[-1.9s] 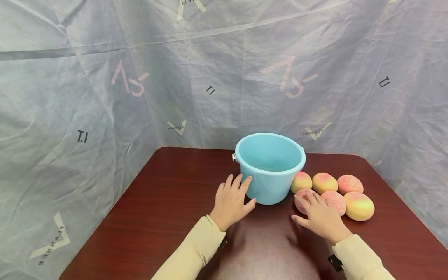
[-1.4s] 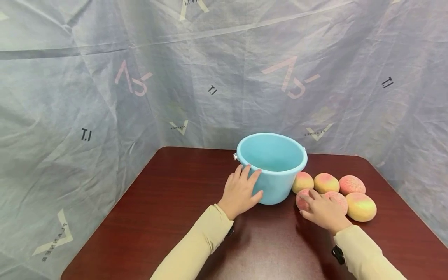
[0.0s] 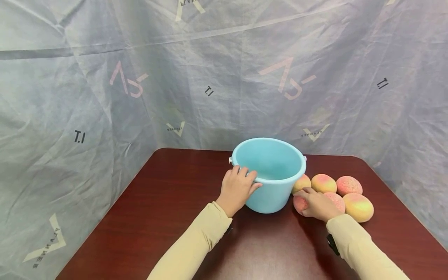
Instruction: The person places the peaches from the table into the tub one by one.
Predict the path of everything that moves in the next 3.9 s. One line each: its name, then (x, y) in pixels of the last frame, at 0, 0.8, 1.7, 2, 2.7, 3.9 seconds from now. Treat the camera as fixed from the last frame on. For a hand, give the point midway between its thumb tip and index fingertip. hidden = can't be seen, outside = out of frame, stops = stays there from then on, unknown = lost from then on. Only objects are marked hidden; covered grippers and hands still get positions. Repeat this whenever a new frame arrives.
light blue plastic tub: (268, 174) (262, 184) (261, 185) (262, 187) stops
pink speckled peach: (305, 203) (305, 203) (305, 205) (307, 207) (311, 199) (316, 186)
left hand: (258, 182) (252, 194) (253, 195) (253, 197) stops
right hand: (298, 204) (298, 204) (298, 203) (300, 205) (306, 198) (315, 186)

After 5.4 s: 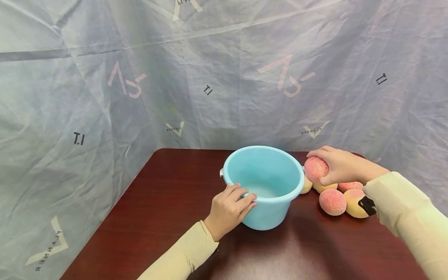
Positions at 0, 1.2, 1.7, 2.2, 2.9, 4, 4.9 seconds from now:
pink speckled peach: (317, 170) (312, 164) (301, 160) (289, 163) (278, 165) (268, 171) (269, 172)
right hand: (315, 169) (309, 163) (298, 160) (287, 161) (275, 165) (264, 174) (264, 175)

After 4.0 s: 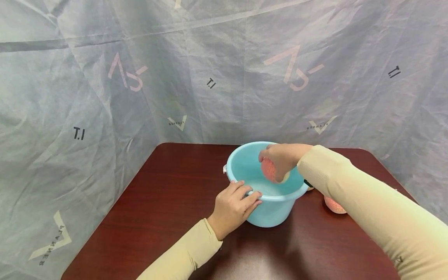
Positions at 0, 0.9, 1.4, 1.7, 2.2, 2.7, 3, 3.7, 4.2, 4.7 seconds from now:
pink speckled peach: (274, 170) (275, 170) (274, 170) (272, 171) (269, 172) (269, 175) (269, 179) (270, 191) stops
right hand: (269, 172) (269, 172) (268, 174) (266, 175) (263, 176) (263, 179) (262, 180) (271, 171) (287, 164) (307, 166)

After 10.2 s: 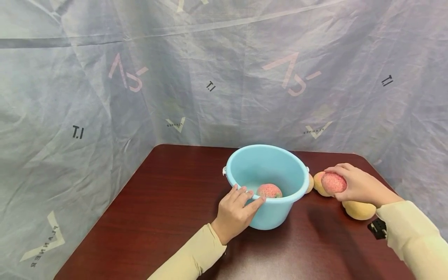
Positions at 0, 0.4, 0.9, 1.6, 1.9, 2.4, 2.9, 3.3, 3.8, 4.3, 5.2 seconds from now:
pink speckled peach: (335, 183) (335, 181) (335, 176) (333, 170) (333, 166) (330, 163) (331, 160) (329, 162) (326, 166) (323, 166) (308, 156)
right hand: (332, 185) (334, 182) (333, 177) (331, 170) (330, 166) (326, 163) (327, 159) (323, 162) (319, 166) (318, 166) (300, 156)

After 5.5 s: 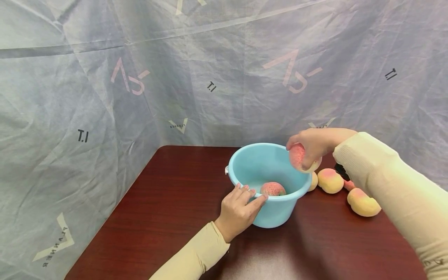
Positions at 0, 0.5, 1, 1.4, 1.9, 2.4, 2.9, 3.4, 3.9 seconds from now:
pink speckled peach: (304, 158) (295, 159) (285, 161) (278, 162) (273, 163) (273, 171) (270, 172) (269, 172) (267, 171)
right hand: (297, 158) (287, 160) (279, 162) (272, 163) (266, 165) (266, 176) (264, 175) (263, 176) (260, 174)

